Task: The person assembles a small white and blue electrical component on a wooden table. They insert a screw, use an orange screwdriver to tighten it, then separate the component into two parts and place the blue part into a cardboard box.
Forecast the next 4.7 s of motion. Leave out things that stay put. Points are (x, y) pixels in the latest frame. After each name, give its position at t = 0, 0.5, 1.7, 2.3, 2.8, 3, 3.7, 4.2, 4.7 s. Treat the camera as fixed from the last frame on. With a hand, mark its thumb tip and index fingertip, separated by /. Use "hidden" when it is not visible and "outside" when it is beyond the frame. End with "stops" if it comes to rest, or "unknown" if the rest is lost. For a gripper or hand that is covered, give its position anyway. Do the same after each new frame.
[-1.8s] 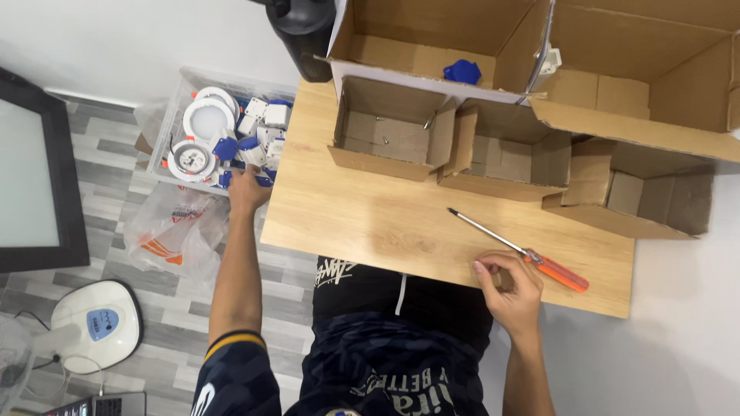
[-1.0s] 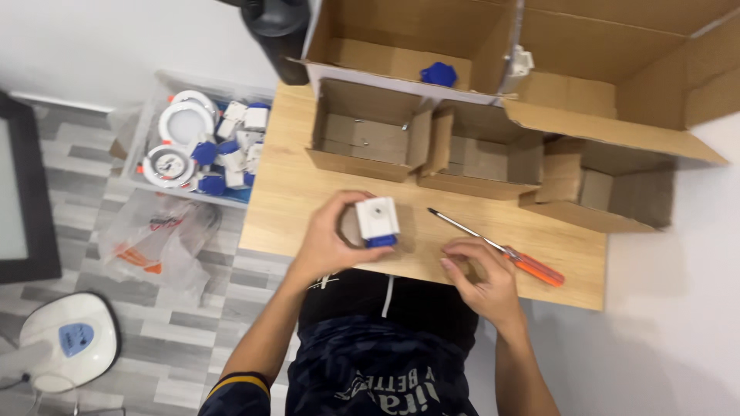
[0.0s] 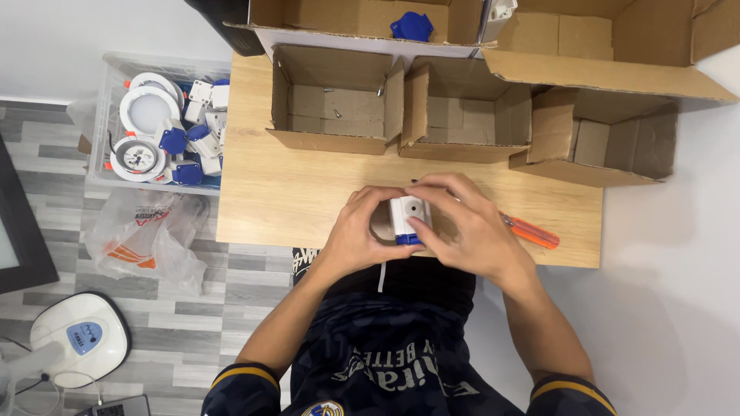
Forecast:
right hand: (415, 225)/(412, 200) (423, 219)/(408, 219) (410, 218)/(406, 213) (411, 219)/(410, 210) (421, 230)/(400, 218) (411, 222)/(405, 209) (408, 220)/(403, 211) (421, 217)/(404, 220) (412, 221)/(404, 213)

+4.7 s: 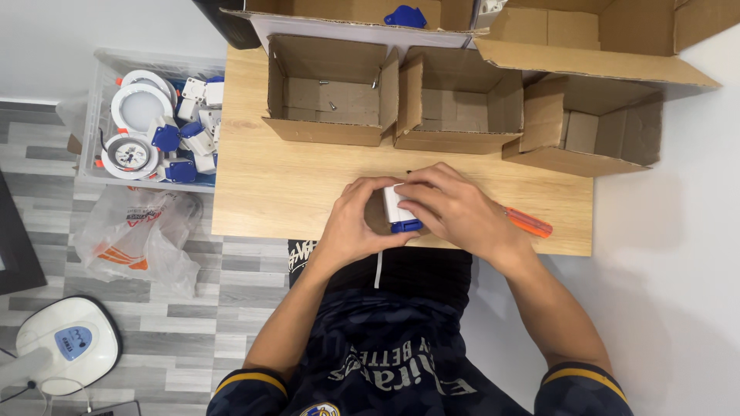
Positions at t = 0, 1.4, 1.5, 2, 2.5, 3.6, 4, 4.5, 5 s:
orange screwdriver: (510, 214) (510, 214) (510, 214) (510, 214) (489, 206) (498, 229) (497, 230) (495, 231) (494, 218)
small round white cap: hidden (459, 120) (458, 114) hidden hidden (422, 93) stops
left hand: (416, 241)/(399, 189) (417, 242)/(397, 190) (416, 242)/(398, 190) (406, 240)/(429, 211) (412, 226)/(411, 194) stops
right hand: (407, 209)/(400, 201) (448, 131)/(460, 120) (448, 125)/(462, 112) (503, 163)/(515, 145) (506, 235)/(518, 217) (547, 244)/(553, 239) (558, 240)/(541, 244) (537, 243)/(535, 240) (527, 252)/(544, 227)

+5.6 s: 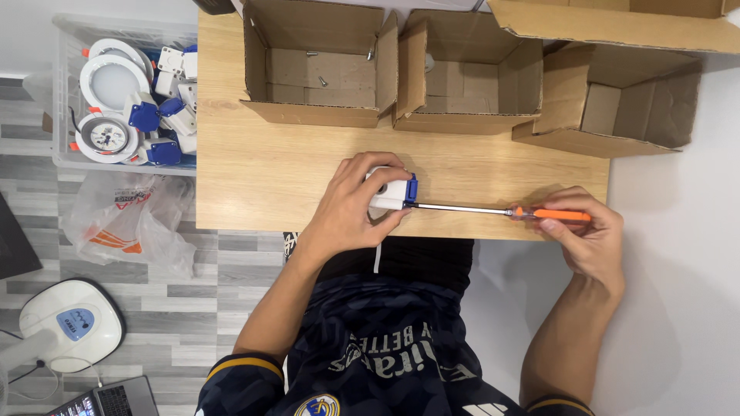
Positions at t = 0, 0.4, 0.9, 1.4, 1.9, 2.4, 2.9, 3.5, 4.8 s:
left hand: (410, 214)/(408, 183) (410, 213)/(410, 182) (410, 213)/(410, 182) (411, 212)/(409, 182) (411, 212)/(411, 182) (410, 212)/(408, 183) (410, 212)/(408, 183) (408, 213)/(408, 182) (423, 229)/(419, 188)
right hand: (545, 228)/(551, 214) (531, 240)/(547, 196) (545, 236)/(557, 224) (551, 222)/(536, 220) (537, 243)/(552, 207) (547, 238)/(557, 223) (557, 215)/(541, 223) (546, 246)/(571, 218) (551, 242)/(569, 232)

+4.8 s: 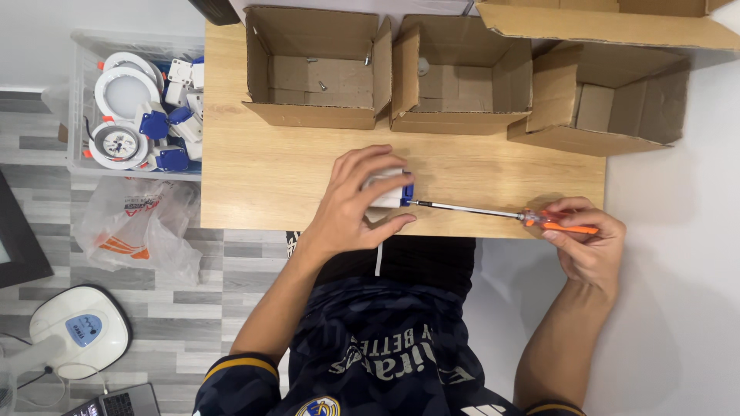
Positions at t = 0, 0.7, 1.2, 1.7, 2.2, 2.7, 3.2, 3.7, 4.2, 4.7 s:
orange screwdriver: (511, 215) (517, 209) (524, 206) (517, 205) (512, 209) (508, 214) (505, 218) (503, 217) stops
small metal screw: (414, 202) (364, 123) (323, 59) stops
left hand: (419, 226)/(414, 186) (323, 103)/(354, 100) (410, 222)/(408, 167) (413, 228)/(415, 192) (420, 223)/(412, 191) (418, 221)/(415, 190) (416, 221)/(412, 194) stops
right hand: (549, 241)/(567, 231) (557, 238)/(575, 225) (585, 219)/(588, 211) (580, 215)/(582, 211) (570, 217)/(572, 216) (565, 220)/(567, 217) (574, 213)/(545, 227) (555, 216)/(544, 226) (536, 235)/(551, 225) (548, 224)/(544, 211)

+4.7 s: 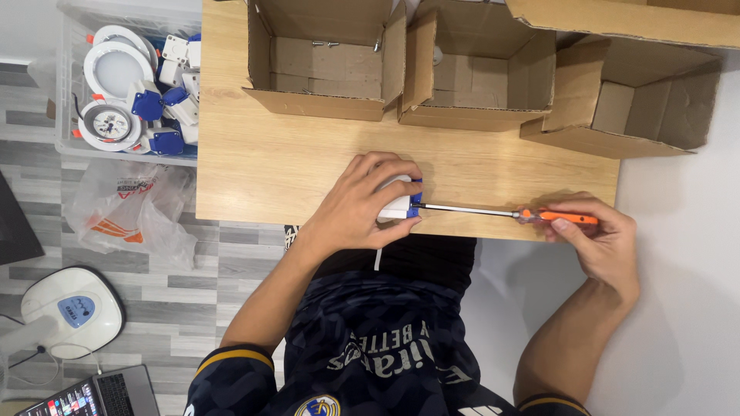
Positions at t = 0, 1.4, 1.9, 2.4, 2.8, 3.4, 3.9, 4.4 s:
right hand: (559, 228)/(555, 215) (561, 218)/(542, 219) (544, 232)/(566, 203) (564, 229)/(562, 218) (551, 246)/(563, 195) (551, 239)/(575, 213) (559, 235)/(567, 223) (557, 235)/(564, 220)

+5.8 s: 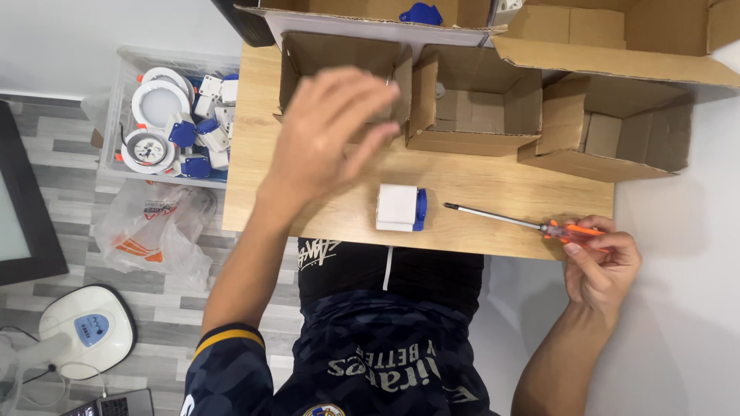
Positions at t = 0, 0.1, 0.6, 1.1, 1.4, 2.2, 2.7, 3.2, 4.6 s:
orange screwdriver: (531, 225) (531, 222) (530, 223) (520, 236) (519, 238) (514, 238) (513, 231) stops
left hand: (400, 134)/(396, 99) (409, 187)/(411, 161) (419, 236)/(421, 193) (426, 229)/(422, 210) (426, 230)/(423, 211) (424, 230)/(430, 214) (418, 228)/(429, 215) stops
right hand: (571, 253)/(593, 255) (571, 251)/(594, 246) (588, 245)/(590, 236) (579, 246)/(581, 244) (576, 250)/(579, 246) (572, 236)/(565, 251) (564, 242)/(565, 235) (553, 247)/(567, 243) (557, 244)/(557, 232)

